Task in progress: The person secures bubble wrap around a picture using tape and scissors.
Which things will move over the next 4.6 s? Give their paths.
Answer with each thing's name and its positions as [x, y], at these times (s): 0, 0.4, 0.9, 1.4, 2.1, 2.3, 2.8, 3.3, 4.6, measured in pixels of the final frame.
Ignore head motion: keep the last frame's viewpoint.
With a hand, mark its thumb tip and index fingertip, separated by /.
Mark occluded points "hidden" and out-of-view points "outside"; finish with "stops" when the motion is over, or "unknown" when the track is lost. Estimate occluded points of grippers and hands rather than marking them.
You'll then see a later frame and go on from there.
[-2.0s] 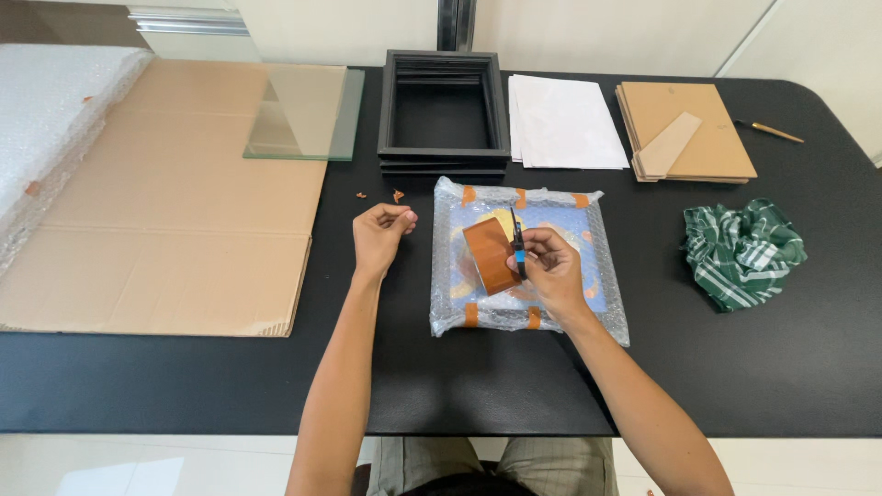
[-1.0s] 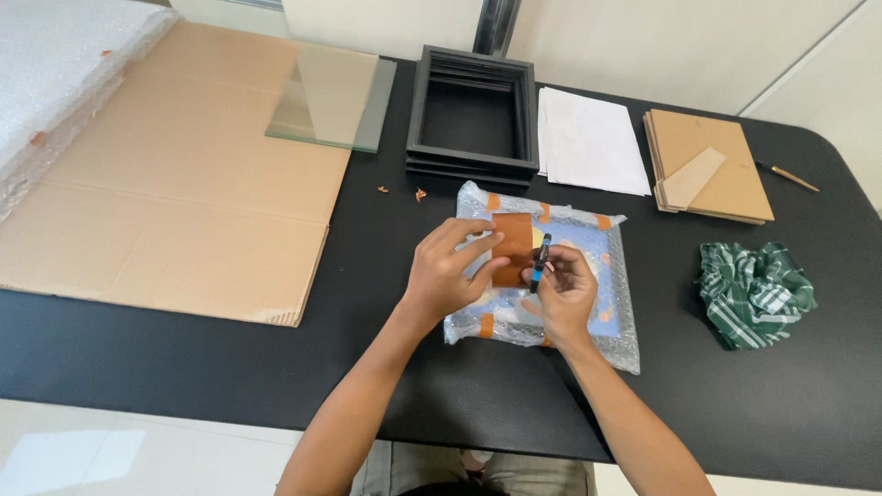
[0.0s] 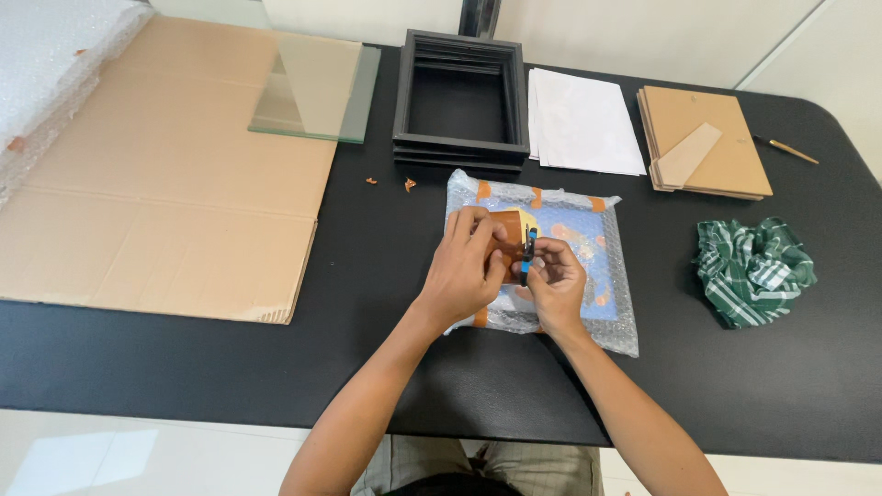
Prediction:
brown packing tape roll: [503, 245] [510, 243] [511, 244] [514, 245] [514, 247] [513, 246] [519, 245] [519, 246] [538, 253]
blue and black scissors: [528, 255] [533, 251] [532, 248] [533, 249] [536, 252] [535, 252] [536, 246] [539, 237] [556, 244]
left hand: [497, 253]/[500, 244] [503, 250]/[508, 242] [499, 251]/[510, 240] [505, 252]/[511, 233] [511, 249]/[517, 240] [513, 238]/[512, 229] [514, 229]/[510, 220] [515, 231]/[506, 229] [533, 230]/[533, 233]
right hand: [516, 262]/[533, 244] [519, 258]/[537, 241] [518, 258]/[539, 241] [519, 258]/[543, 241] [521, 259]/[541, 244] [522, 259]/[543, 243] [524, 251]/[544, 239] [520, 250]/[543, 231] [549, 241]/[559, 236]

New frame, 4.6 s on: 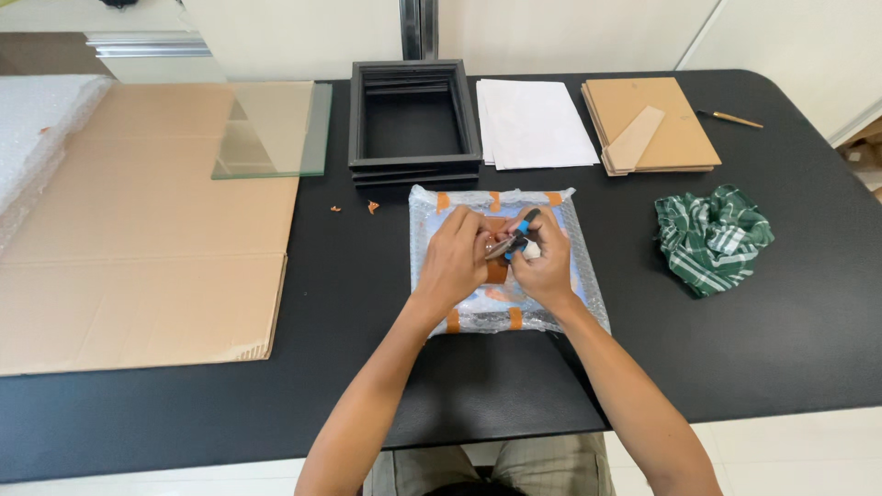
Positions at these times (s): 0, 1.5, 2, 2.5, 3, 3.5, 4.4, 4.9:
brown packing tape roll: [496, 252] [503, 264] [505, 267] [501, 268] [499, 269] [495, 267] [595, 266] [652, 266]
blue and black scissors: [511, 241] [550, 255] [550, 259] [539, 256] [534, 256] [567, 238] [650, 280] [650, 280]
cut strip of brown tape: hidden hidden hidden hidden hidden [488, 225] [576, 206] [626, 229]
left hand: [487, 231]/[489, 234] [502, 237]/[506, 245] [497, 235]/[502, 246] [487, 280]/[499, 249] [489, 283]/[501, 251] [488, 281]/[493, 230] [609, 260]/[578, 205] [614, 234]/[615, 228]
right hand: [505, 239]/[512, 233] [580, 273]/[567, 248] [579, 281]/[564, 259] [571, 271]/[558, 252] [564, 267]/[548, 248] [586, 271]/[578, 254] [627, 261]/[633, 246] [683, 263]/[682, 249]

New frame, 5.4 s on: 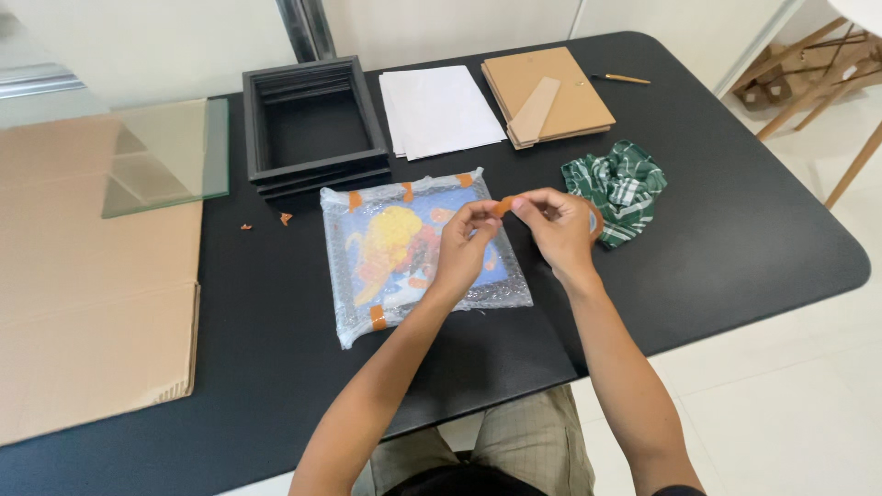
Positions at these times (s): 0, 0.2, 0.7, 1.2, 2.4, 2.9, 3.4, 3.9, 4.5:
cut strip of brown tape: [503, 207] [502, 192] [502, 227] [507, 273] [506, 292] [505, 291] [506, 285] [504, 285] [508, 278]
left hand: [491, 220]/[494, 207] [450, 225]/[438, 196] [470, 239]/[471, 229] [493, 296]/[486, 294] [498, 292]/[490, 293] [507, 299]/[494, 287] [509, 298]/[499, 282] [505, 299]/[500, 277] [358, 248]/[333, 249]
right hand: [504, 205]/[507, 200] [520, 185]/[517, 183] [508, 205]/[507, 210] [506, 310]/[507, 268] [504, 298]/[508, 293] [506, 277]/[508, 280] [500, 278]/[510, 260] [504, 288]/[504, 289] [510, 246]/[518, 235]

